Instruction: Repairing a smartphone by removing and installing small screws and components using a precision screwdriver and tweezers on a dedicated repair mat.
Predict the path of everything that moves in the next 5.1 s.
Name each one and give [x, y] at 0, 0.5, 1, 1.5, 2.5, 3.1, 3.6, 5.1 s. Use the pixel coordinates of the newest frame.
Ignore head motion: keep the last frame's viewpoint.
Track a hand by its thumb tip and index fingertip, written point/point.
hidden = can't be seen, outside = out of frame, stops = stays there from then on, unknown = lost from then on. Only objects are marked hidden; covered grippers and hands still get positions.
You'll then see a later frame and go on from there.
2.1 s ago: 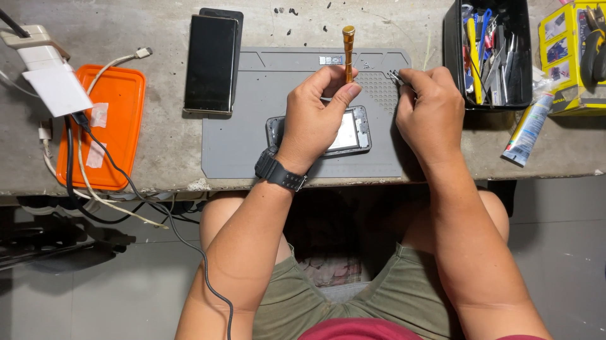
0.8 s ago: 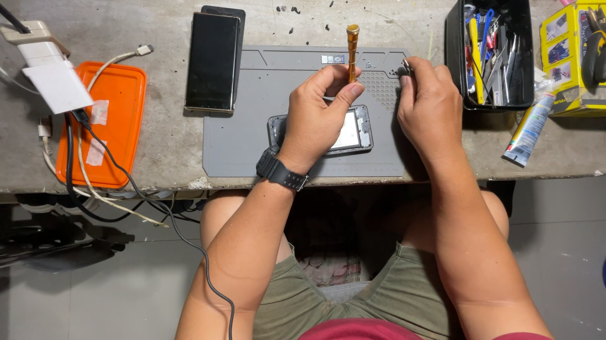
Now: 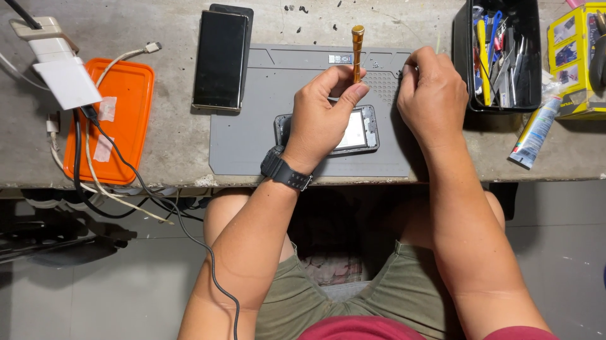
opened smartphone without back cover: [328, 131] [328, 131] [328, 131] [328, 131] [329, 132] [323, 131] [341, 112] [335, 117]
gold precision screwdriver: [357, 59] [357, 58] [346, 55] [402, 84] [392, 111] [378, 97] stops
left hand: [364, 87]/[364, 77] [364, 87]/[363, 77] [352, 78]/[359, 61] [373, 100]/[389, 82] [299, 168]/[306, 104] [299, 156]/[310, 97] [310, 129]/[313, 55] [310, 118]/[313, 63]
right hand: [412, 67]/[412, 67] [406, 71]/[409, 68] [409, 97]/[405, 79] [408, 95]/[436, 61] [397, 121]/[404, 117] [344, 156]/[350, 108] [347, 144]/[369, 84] [332, 161]/[360, 101]

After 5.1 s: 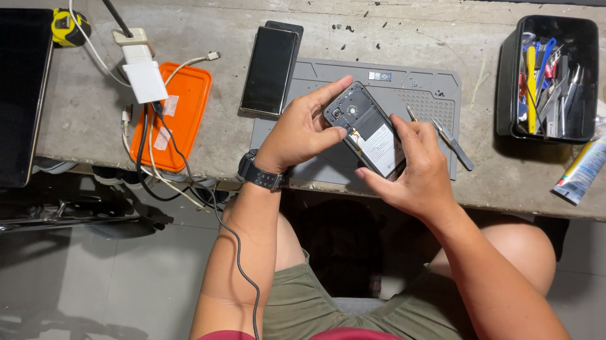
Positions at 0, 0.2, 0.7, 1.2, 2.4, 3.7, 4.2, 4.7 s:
opened smartphone without back cover: [367, 130] [367, 130] [372, 123] [357, 105] [368, 142] [365, 145] stops
gold precision screwdriver: [414, 117] [414, 117] [414, 117] [414, 117] [476, 121] [429, 122] [411, 118] [412, 116]
left hand: [343, 130]/[352, 79] [344, 130]/[351, 79] [353, 117]/[355, 70] [383, 117]/[344, 58] [365, 168]/[381, 110] [368, 176]/[380, 123] [367, 175]/[381, 113] [368, 177]/[382, 111]
right hand: [360, 172]/[394, 117] [360, 172]/[393, 117] [359, 164]/[404, 108] [371, 160]/[379, 123] [479, 113]/[510, 94] [408, 123]/[446, 95] [399, 119]/[411, 100] [419, 122]/[427, 88]

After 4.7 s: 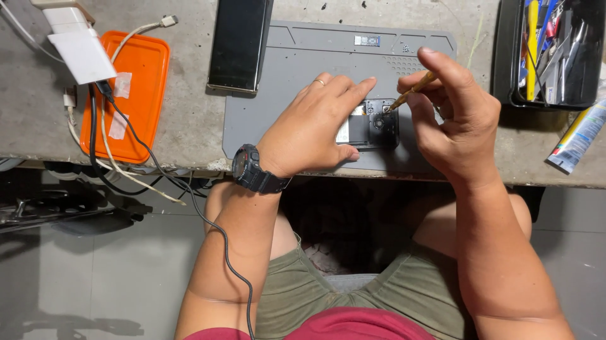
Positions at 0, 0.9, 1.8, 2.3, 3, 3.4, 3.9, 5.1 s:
gold precision screwdriver: [413, 90] [416, 88] [442, 77] [411, 113] [438, 79] stops
metal tweezers with gray grip: [438, 112] [438, 112] hidden hidden [436, 92] [396, 132] [390, 122] [384, 119]
left hand: [357, 157]/[371, 82] [358, 157]/[373, 87] [357, 158]/[373, 90] [356, 158]/[373, 92] [348, 153]/[373, 93] [338, 149]/[364, 88] [337, 148]/[364, 89] [339, 153]/[361, 91]
right hand: [413, 93]/[425, 54] [411, 96]/[437, 56] [435, 80]/[480, 33] [409, 106]/[427, 105] [439, 99]/[442, 84] [404, 140]/[399, 131] [404, 121]/[395, 116] [399, 117]/[386, 123]

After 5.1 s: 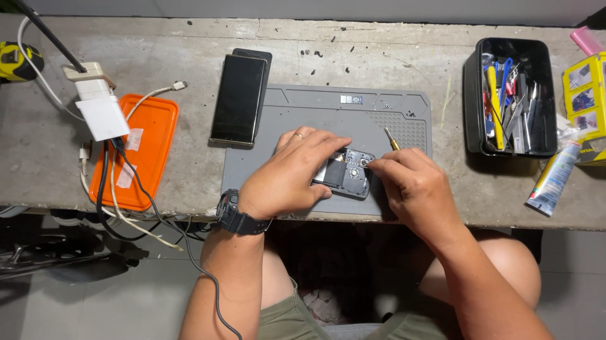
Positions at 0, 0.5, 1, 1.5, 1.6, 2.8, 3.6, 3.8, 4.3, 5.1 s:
gold precision screwdriver: [395, 144] [395, 144] [395, 144] [395, 144] [395, 144] [395, 144] [395, 144] [395, 144] [401, 151] [438, 147]
metal tweezers with gray grip: [369, 167] [367, 166] [370, 165] [369, 166] [369, 166] [366, 168] [383, 159] [396, 170] [399, 174] [369, 171]
right hand: [382, 166]/[369, 172] [381, 166]/[370, 168] [384, 165]/[374, 170] [386, 166]/[375, 172] [386, 166]/[374, 171] [382, 169]/[370, 173] [393, 164]/[385, 159] [395, 175]/[391, 163] [405, 174]/[403, 158] [376, 179]/[370, 165]

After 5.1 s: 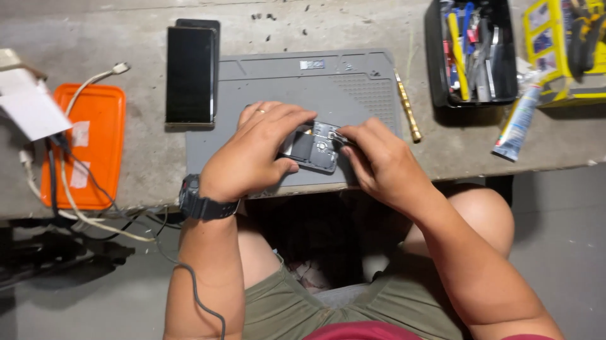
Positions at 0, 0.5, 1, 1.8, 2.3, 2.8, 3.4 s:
right hand: [346, 146]/[339, 132] [349, 137]/[342, 140] [351, 139]/[343, 145] [350, 139]/[342, 146] [348, 142]/[339, 149] [348, 141]/[338, 147] [349, 140]/[343, 138]

